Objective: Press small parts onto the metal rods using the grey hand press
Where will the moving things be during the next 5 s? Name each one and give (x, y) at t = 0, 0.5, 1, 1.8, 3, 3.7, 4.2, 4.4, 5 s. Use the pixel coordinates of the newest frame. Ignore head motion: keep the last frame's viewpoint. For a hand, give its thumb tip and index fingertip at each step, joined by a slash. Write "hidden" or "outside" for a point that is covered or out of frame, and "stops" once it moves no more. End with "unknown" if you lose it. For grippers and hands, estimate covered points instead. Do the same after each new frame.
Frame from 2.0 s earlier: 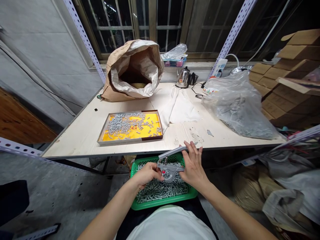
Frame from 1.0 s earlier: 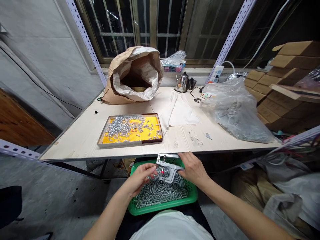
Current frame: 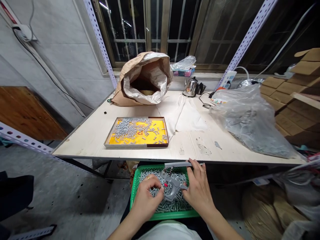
grey hand press: (175, 182) (182, 186) (181, 175) (175, 179) (171, 175) (168, 174) (180, 183) (183, 185) (182, 178)
small metal rod: hidden hidden (151, 157) (165, 184) (164, 184) (159, 182) hidden hidden hidden
left hand: (161, 186)/(159, 192) (134, 140)/(136, 141) (152, 155)/(152, 155) (167, 188)/(164, 190) (160, 170)/(161, 176) (164, 183)/(161, 189) (156, 183)/(155, 189) (143, 156)/(144, 157) (143, 142)/(142, 139)
right hand: (189, 182)/(185, 166) (194, 186)/(193, 172) (194, 176)/(193, 162) (188, 179)/(184, 161) (181, 170)/(181, 160) (176, 168)/(179, 164) (191, 182)/(190, 168) (194, 183)/(194, 170) (191, 176)/(193, 164)

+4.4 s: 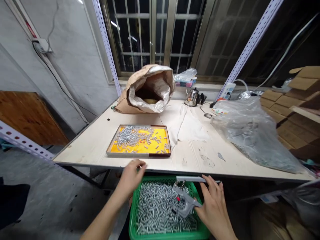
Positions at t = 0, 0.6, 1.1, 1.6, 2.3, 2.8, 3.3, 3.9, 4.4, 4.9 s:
grey hand press: (187, 198) (185, 190) (181, 181) (182, 185) (179, 190) (179, 190) (176, 180) (173, 186) (188, 199) (185, 194)
small metal rod: hidden (145, 149) (170, 184) (171, 190) (169, 195) (169, 197) (168, 189) (164, 195) hidden hidden
left hand: (146, 165)/(147, 166) (147, 150)/(146, 146) (171, 182)/(164, 168) (172, 192)/(169, 169) (170, 200)/(173, 171) (173, 204)/(172, 173) (161, 177)/(160, 173) (169, 195)/(165, 200) (149, 172)/(151, 168) (142, 144)/(144, 145)
right hand: (198, 196)/(198, 182) (195, 188)/(196, 175) (194, 181)/(192, 165) (194, 186)/(192, 166) (192, 192)/(189, 171) (191, 191)/(189, 171) (185, 180)/(185, 173) (182, 181)/(183, 173) (201, 194)/(196, 179) (198, 189)/(194, 174)

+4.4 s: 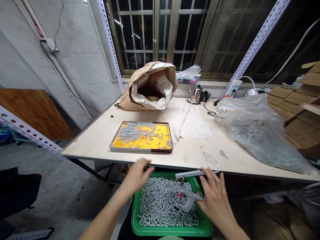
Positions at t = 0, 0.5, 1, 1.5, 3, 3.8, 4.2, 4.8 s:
grey hand press: (189, 194) (186, 189) (181, 177) (179, 183) (186, 189) (189, 176) (183, 169) (176, 171)
small metal rod: hidden hidden (170, 180) (170, 188) hidden hidden hidden hidden
small metal rod: hidden hidden hidden hidden hidden hidden (149, 147) (165, 174)
left hand: (150, 166)/(152, 163) (144, 139)/(145, 141) (171, 181)/(168, 183) (173, 193)/(169, 193) (161, 186)/(160, 190) (138, 144)/(138, 144) (150, 148)/(150, 149) (169, 173)/(167, 175)
right hand: (201, 189)/(197, 175) (198, 185)/(195, 170) (194, 178)/(190, 161) (193, 183)/(188, 165) (196, 190)/(196, 174) (195, 179)/(198, 168) (189, 170)/(193, 157) (185, 168)/(187, 155)

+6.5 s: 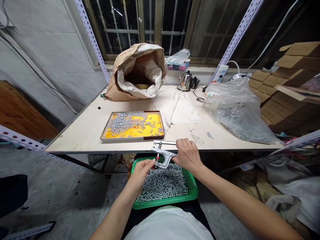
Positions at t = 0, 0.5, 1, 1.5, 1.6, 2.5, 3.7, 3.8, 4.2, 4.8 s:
grey hand press: (166, 154) (168, 165) (178, 174) (176, 171) (176, 169) (174, 163) (170, 166) (170, 166) (175, 171) (177, 177)
small metal rod: (157, 161) (159, 171) hidden hidden hidden hidden hidden hidden hidden hidden
small metal rod: hidden hidden hidden hidden (133, 125) (165, 167) (162, 173) (162, 172) hidden hidden
left hand: (155, 160)/(158, 165) (161, 172)/(158, 177) (145, 160)/(146, 159) (131, 129)/(134, 129) (134, 129)/(137, 128) (168, 170)/(163, 169) (165, 174)/(162, 178) (164, 173)/(162, 179) (152, 171)/(151, 176) (130, 127)/(133, 128)
right hand: (175, 152)/(177, 149) (181, 165)/(177, 152) (191, 171)/(186, 159) (187, 168)/(185, 157) (186, 167)/(185, 154) (181, 163)/(185, 148) (178, 160)/(180, 156) (179, 162)/(180, 154) (181, 168)/(185, 157) (180, 173)/(184, 165)

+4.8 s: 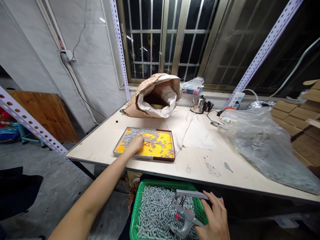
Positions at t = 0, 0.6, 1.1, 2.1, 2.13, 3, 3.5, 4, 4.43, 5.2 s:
grey hand press: (187, 215) (184, 188) (178, 185) (178, 194) (179, 194) (178, 187) (179, 183) (178, 196) (190, 206) (203, 131)
small metal rod: hidden (161, 175) (168, 191) (169, 202) (169, 202) (169, 196) (169, 192) (166, 199) hidden hidden
left hand: (142, 143)/(145, 144) (162, 173)/(160, 173) (171, 196)/(168, 195) (172, 210)/(170, 209) (172, 210)/(170, 209) (164, 181)/(166, 189) (172, 195)/(169, 203) (166, 199)/(165, 203) (151, 166)/(153, 164) (204, 191)/(207, 191)
right hand: (192, 210)/(198, 200) (192, 186)/(196, 174) (191, 183)/(188, 168) (193, 191)/(188, 169) (193, 191)/(187, 169) (191, 188)/(191, 183) (187, 181)/(194, 181) (192, 196)/(190, 183) (206, 211)/(201, 191) (202, 137)/(211, 133)

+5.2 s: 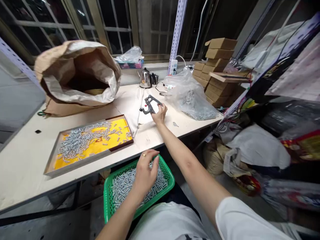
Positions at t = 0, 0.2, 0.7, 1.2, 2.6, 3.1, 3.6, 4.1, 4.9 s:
grey hand press: (150, 106) (154, 106) (151, 107) (151, 107) (149, 109) (148, 109) (148, 111) (134, 119) (133, 145)
left hand: (156, 156)/(159, 154) (171, 163)/(178, 158) (180, 170)/(189, 166) (178, 171)/(188, 164) (182, 165)/(190, 161) (185, 171)/(196, 167) (171, 160)/(174, 148) (96, 138)/(92, 137) (125, 157)/(124, 157)
right hand: (151, 111)/(157, 105) (154, 110)/(161, 105) (152, 110)/(159, 105) (152, 111)/(158, 105) (151, 113)/(156, 107) (151, 114)/(156, 108) (152, 114)/(156, 109) (139, 120)/(139, 111) (144, 139)/(138, 128)

